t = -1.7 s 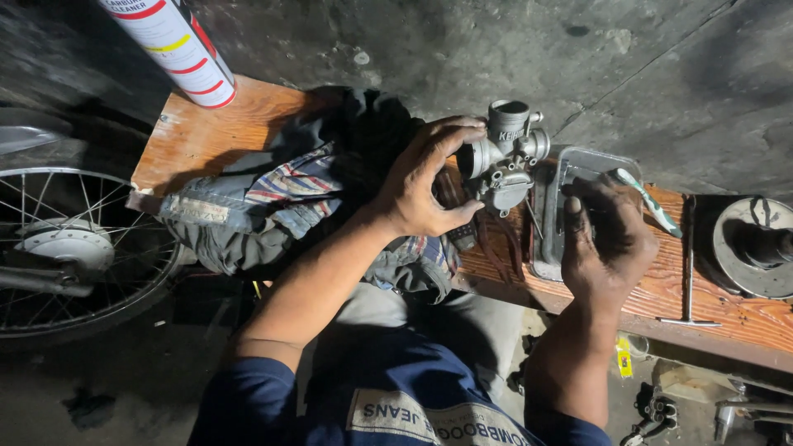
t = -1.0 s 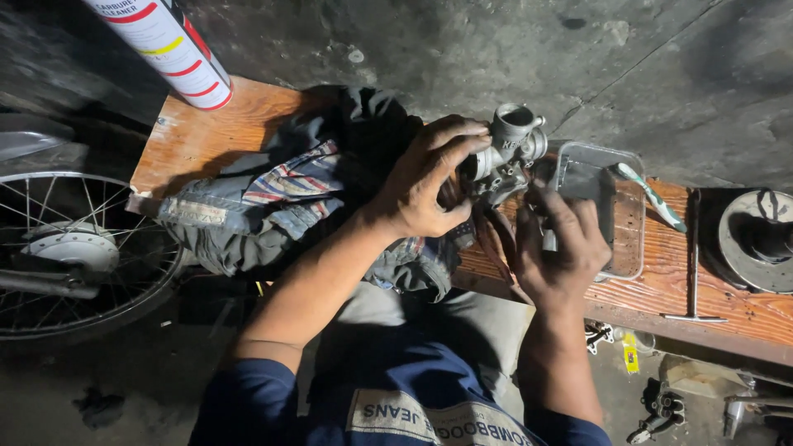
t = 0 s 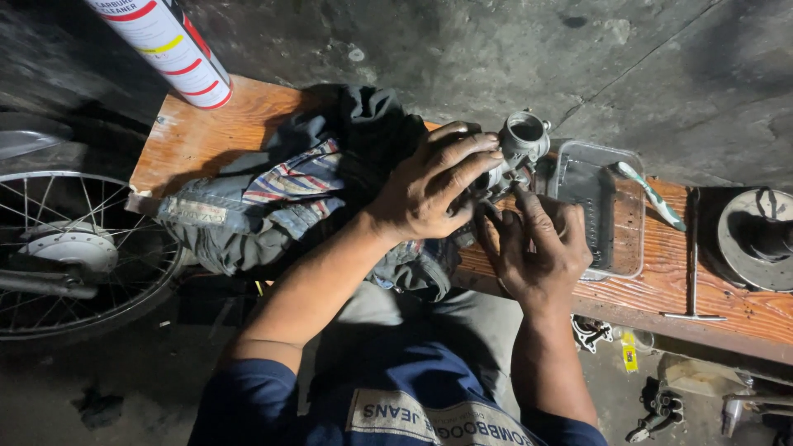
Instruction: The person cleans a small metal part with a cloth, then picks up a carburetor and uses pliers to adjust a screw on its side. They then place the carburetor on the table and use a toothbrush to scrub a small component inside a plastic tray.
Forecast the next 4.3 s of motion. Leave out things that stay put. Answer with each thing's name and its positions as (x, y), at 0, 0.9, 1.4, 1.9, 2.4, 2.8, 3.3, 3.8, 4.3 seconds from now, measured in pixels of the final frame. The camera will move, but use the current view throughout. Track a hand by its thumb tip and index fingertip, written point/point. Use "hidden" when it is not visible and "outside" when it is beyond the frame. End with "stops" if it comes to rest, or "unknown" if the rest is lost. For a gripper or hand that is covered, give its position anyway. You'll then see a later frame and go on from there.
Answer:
silver metal carburetor: (512, 156) (503, 162) (499, 162) (495, 164) (481, 169) (480, 170) (485, 178) (497, 179) (518, 174)
left hand: (476, 181)/(501, 156) (480, 194)/(483, 137) (481, 195)/(481, 138) (483, 195)/(486, 140) (480, 201)/(486, 143) (480, 200)/(487, 143) (483, 207)/(489, 151) (492, 210)/(501, 154) (500, 203)/(510, 147)
right hand: (514, 209)/(519, 186) (517, 215)/(525, 194) (514, 215)/(525, 195) (507, 214)/(518, 194) (528, 212)/(535, 197) (568, 194)/(578, 176) (629, 204)/(637, 188) (646, 222)/(663, 211) (666, 242)/(678, 232)

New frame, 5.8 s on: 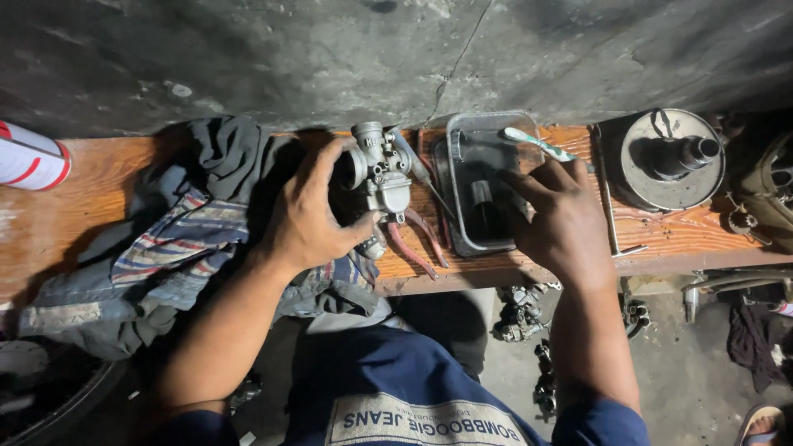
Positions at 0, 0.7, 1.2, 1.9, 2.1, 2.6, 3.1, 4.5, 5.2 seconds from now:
gray cylindrical throttle slide: (481, 192) hidden hidden hidden (511, 170) (510, 166) hidden (512, 155) (512, 155)
right hand: (500, 201)/(498, 176) (522, 197)/(513, 159) (522, 196)/(523, 163) (520, 193)/(514, 159) (509, 200)/(506, 177) (507, 209)/(509, 182) (514, 186)/(516, 167) (493, 252)/(482, 234) (481, 262)/(473, 242)

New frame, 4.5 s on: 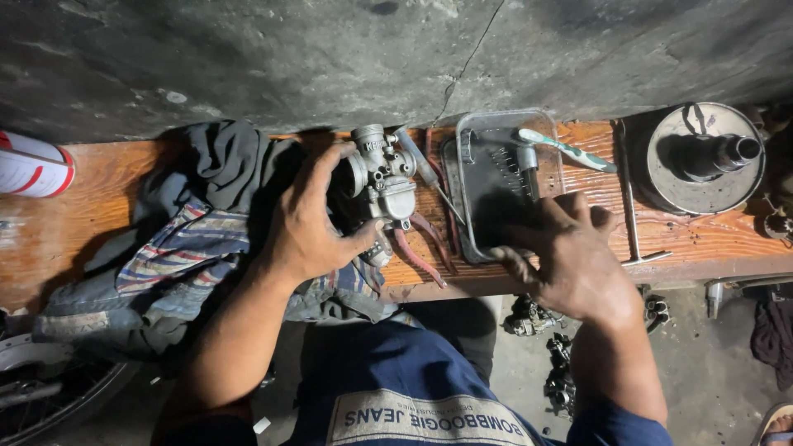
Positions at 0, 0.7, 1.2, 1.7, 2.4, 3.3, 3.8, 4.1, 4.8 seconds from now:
left hand: (379, 220)/(344, 148) (378, 220)/(346, 150) (378, 219)/(344, 147) (379, 218)/(345, 148) (378, 219)/(345, 148) (371, 221)/(346, 148) (370, 221)/(345, 149) (373, 223)/(346, 151) (362, 216)/(348, 165)
right hand: (503, 262)/(492, 242) (490, 272)/(482, 251) (509, 265)/(518, 233) (514, 259)/(521, 212) (527, 221)/(531, 198) (503, 193)/(516, 208) (526, 199)/(526, 213) (518, 199)/(513, 176) (531, 192)/(523, 177)

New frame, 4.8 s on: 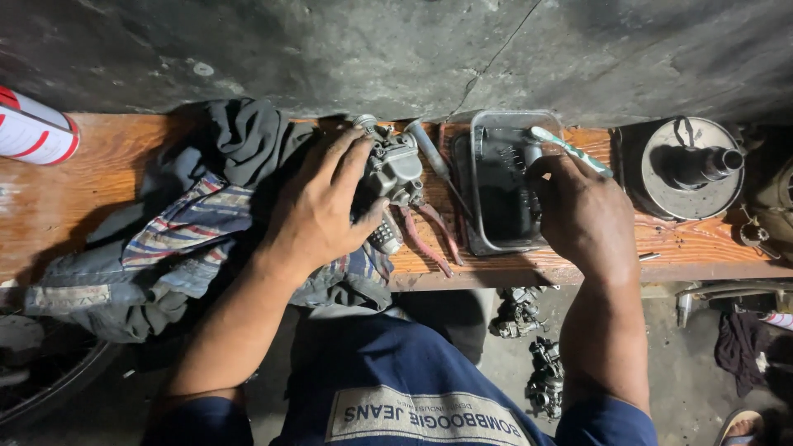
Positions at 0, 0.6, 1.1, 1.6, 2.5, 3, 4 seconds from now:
small metal screw with spring: (543, 177) (512, 189) (513, 197) (523, 205) (522, 209) (521, 212) hidden
left hand: (381, 199)/(373, 147) (400, 197)/(390, 143) (497, 203)/(506, 192) (511, 202)/(508, 201) (518, 209)/(519, 200) (514, 211)/(513, 208) (509, 208)/(515, 200)
right hand: (541, 185)/(533, 172) (525, 195)/(523, 187) (513, 203)/(520, 198) (515, 208)/(531, 198) (520, 206)/(530, 206) (520, 208)/(527, 208) (524, 235)/(540, 235)

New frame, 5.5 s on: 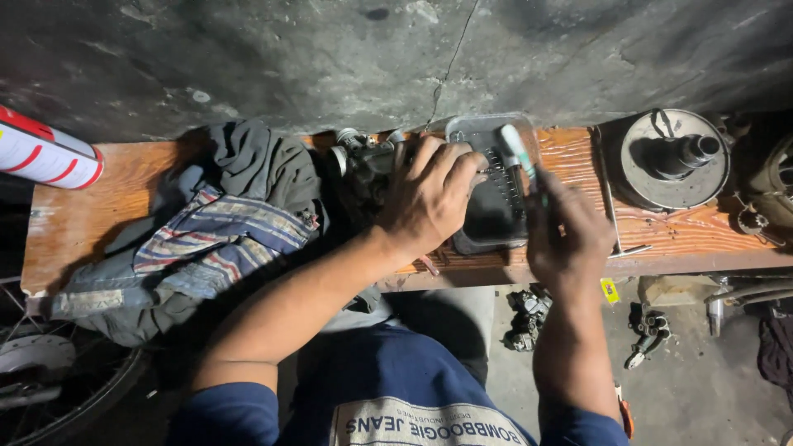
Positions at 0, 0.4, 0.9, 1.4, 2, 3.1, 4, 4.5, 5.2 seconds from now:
green and white toothbrush: (530, 171) (537, 198) (527, 200) (520, 211) (518, 211) (522, 208) (521, 215) stops
small metal screw with spring: (484, 175) (488, 168) (496, 168) (498, 165) (493, 166) (497, 168) (498, 177) stops
right hand: (529, 195)/(533, 173) (543, 228)/(543, 205) (536, 232)/(540, 210) (526, 240)/(534, 218) (527, 239)/(534, 217) (530, 236)/(537, 212) (524, 251)/(534, 228) stops

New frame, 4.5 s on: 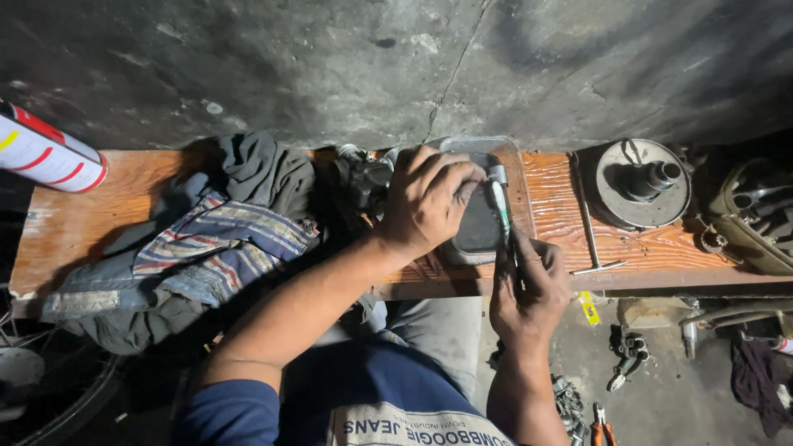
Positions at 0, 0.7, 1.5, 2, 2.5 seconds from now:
left hand: (476, 179)/(477, 174) (480, 182)/(476, 174) (479, 190)/(475, 189) (473, 187)/(469, 188) (471, 188)/(468, 189)

